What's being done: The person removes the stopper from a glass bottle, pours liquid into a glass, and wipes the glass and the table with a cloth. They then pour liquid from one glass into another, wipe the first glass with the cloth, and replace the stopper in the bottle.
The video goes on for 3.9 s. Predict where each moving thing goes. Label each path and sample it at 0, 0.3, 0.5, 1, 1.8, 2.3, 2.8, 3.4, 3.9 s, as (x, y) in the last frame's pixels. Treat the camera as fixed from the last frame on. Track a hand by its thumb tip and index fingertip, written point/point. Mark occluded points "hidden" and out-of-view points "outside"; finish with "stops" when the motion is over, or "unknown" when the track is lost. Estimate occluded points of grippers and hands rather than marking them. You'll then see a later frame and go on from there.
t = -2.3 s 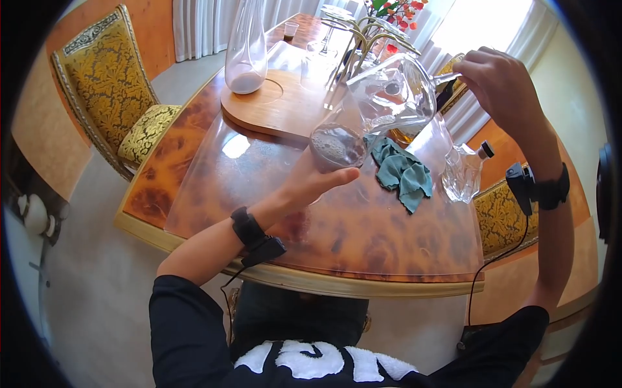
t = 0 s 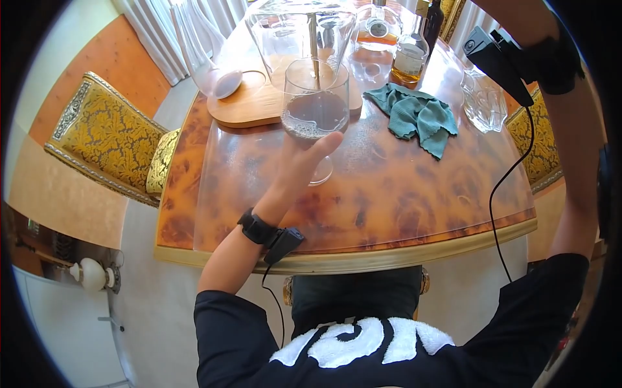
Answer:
clear stemmed wine glass: hidden (315, 114) (314, 114) (315, 115) (307, 111) (310, 113) (307, 115) (307, 115) (301, 112)
clear stemmed wine glass: hidden (320, 24) (335, 29) (365, 36) (378, 91) (372, 86) (377, 84) stops
teal cloth: (416, 116) (416, 116) (416, 116) (416, 116) (416, 116) (416, 116) (416, 116) (417, 153) (336, 151)

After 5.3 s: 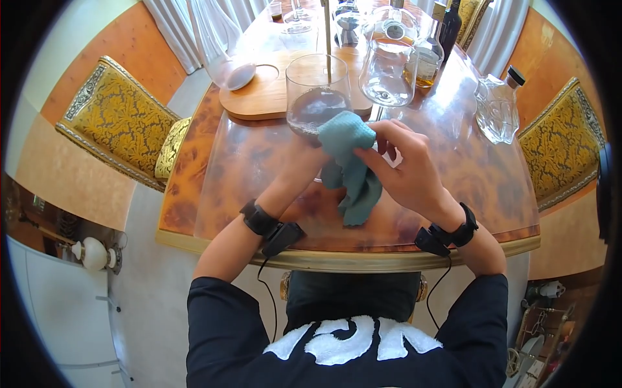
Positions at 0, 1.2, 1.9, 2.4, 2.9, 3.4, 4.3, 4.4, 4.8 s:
clear stemmed wine glass: (317, 110) (322, 115) (293, 105) (345, 133) (352, 130) (304, 97) (289, 92) stops
clear stemmed wine glass: (388, 83) (388, 83) (388, 83) (388, 83) (388, 83) (388, 83) (407, 91) (384, 110) (361, 131)
teal cloth: (350, 160) (398, 168) (337, 188) (346, 200) stops
left hand: (340, 138)/(341, 123) (338, 138)/(339, 122) (316, 121)/(304, 97) (363, 160)/(364, 127) (358, 169)/(367, 135) (314, 120)/(322, 105) (301, 106)/(309, 100) (299, 113)/(307, 102) (267, 153)/(261, 136)
right hand: (362, 152)/(359, 133) (412, 185)/(417, 145) (345, 200)/(340, 156) (344, 179)/(362, 100) (340, 170)/(355, 93) (422, 122)/(447, 80) (405, 105)/(412, 57) (377, 145)/(390, 73) (351, 168)/(360, 91)

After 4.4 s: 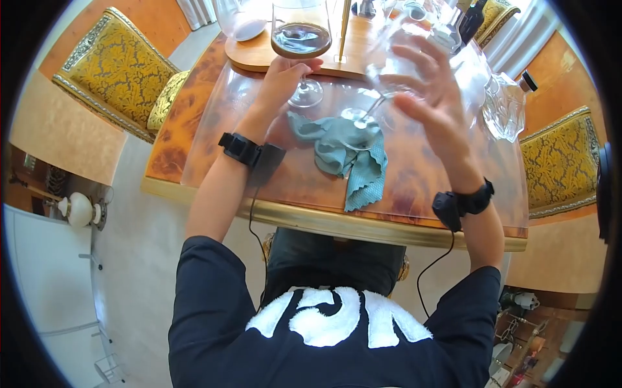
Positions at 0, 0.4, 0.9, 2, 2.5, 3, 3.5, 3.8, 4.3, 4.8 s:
clear stemmed wine glass: (400, 70) (374, 88) (429, 113) (481, 105) (485, 106) (473, 118) (485, 116) (468, 91) (472, 77) (421, 106)
teal cloth: (350, 153) (350, 153) (360, 154) (421, 116) (434, 132) (419, 166) (407, 138) (399, 130) (387, 102) (392, 102)
left hand: (308, 67)/(317, 58) (270, 101)/(265, 84) (341, 183)/(317, 122) (400, 88)/(427, 105) (428, 148)/(437, 116) (421, 180)/(420, 168) (407, 132)/(423, 144) (390, 118)/(415, 130) (394, 97)/(403, 107) (399, 114)/(410, 121)
right hand: (392, 100)/(411, 39) (360, 120)/(377, 50) (437, 137)/(436, 74) (511, 112)/(479, 84) (508, 115)/(487, 89) (503, 144)/(467, 87) (511, 145)/(490, 90) (479, 133)/(450, 79) (448, 107)/(441, 101) (412, 140)/(401, 143)

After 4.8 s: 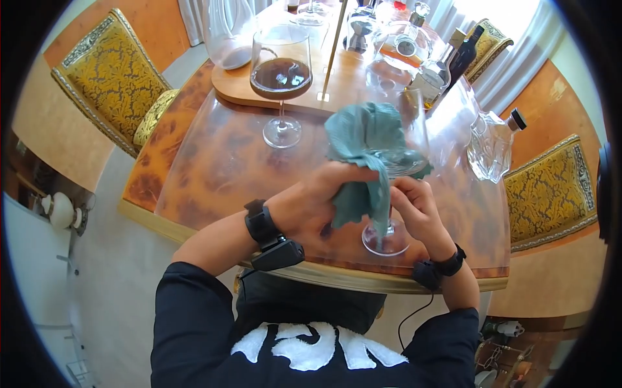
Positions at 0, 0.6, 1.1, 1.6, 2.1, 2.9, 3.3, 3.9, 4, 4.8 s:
clear stemmed wine glass: (400, 155) (376, 180) (379, 175) (384, 176) (400, 154) (388, 128) (395, 142) (414, 141) (404, 143) (387, 144)
teal cloth: (365, 155) (338, 123) (358, 130) (342, 160) (350, 141) (336, 132) (352, 158) (332, 133) (336, 139) (346, 156)
left hand: (373, 166)/(386, 172) (352, 133)/(367, 116) (379, 157)/(389, 140) (369, 183)/(373, 165) (373, 138)/(378, 128) (348, 112)/(346, 105) (376, 146)/(381, 130) (340, 108)/(347, 114) (352, 119)/(351, 125) (375, 146)/(376, 151)
right hand: (387, 191)/(376, 194) (397, 207)/(380, 221) (393, 206)/(378, 209) (399, 204)/(401, 204) (407, 182)/(409, 168) (444, 164)/(438, 134) (453, 170)/(459, 135) (470, 164)/(469, 133) (464, 162)/(461, 133) (490, 382)/(339, 364)

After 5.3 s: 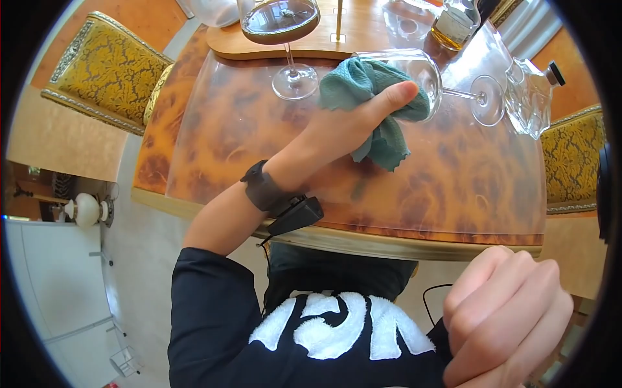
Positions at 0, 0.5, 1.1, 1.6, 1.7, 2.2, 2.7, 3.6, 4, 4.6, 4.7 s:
clear stemmed wine glass: (423, 85) (426, 79) (445, 119) (432, 105) (428, 99) (441, 123) (437, 120) (440, 106) (442, 122) (447, 85) (443, 87)
teal cloth: (371, 102) (370, 95) (395, 122) (390, 113) (384, 108) (400, 136) (394, 128) (394, 107) (398, 131) (354, 69) (366, 75)
left hand: (415, 91)/(409, 91) (410, 93)/(409, 95) (425, 165)/(447, 121) (395, 66)/(415, 94) (390, 64)/(406, 84) (437, 134)/(434, 129) (432, 147)/(432, 130) (430, 142)/(441, 115) (433, 170)/(440, 149) (401, 86)/(373, 53) (404, 85)/(381, 53)

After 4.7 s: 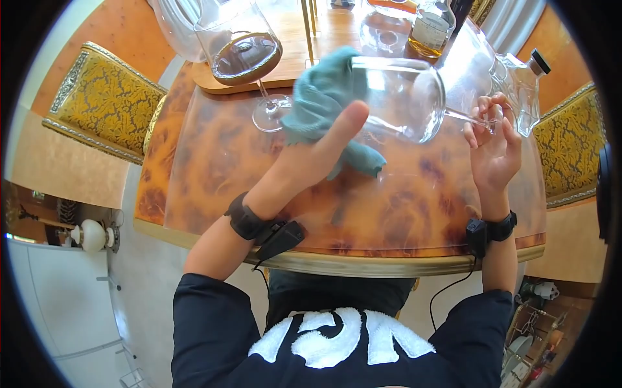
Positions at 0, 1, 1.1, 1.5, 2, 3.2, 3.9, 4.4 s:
clear stemmed wine glass: (416, 101) (419, 130) (418, 131) (416, 139) (409, 123) (408, 94) (403, 125) (399, 106)
teal cloth: (327, 105) (345, 133) (346, 137) (349, 144) (351, 183) (326, 134) (340, 148) (324, 128)
left hand: (362, 111)/(343, 79) (369, 127)/(372, 123) (374, 119)/(380, 118) (372, 134)/(373, 123) (370, 124)/(380, 146) (320, 81)/(345, 88) (390, 160)/(387, 152) (384, 135)/(378, 95)
right hand: (508, 123)/(494, 97) (501, 119)/(477, 96) (504, 122)/(484, 97) (506, 113)/(483, 79) (513, 113)/(493, 83) (488, 126)/(488, 95) (489, 137)/(482, 96) (480, 136)/(477, 102)

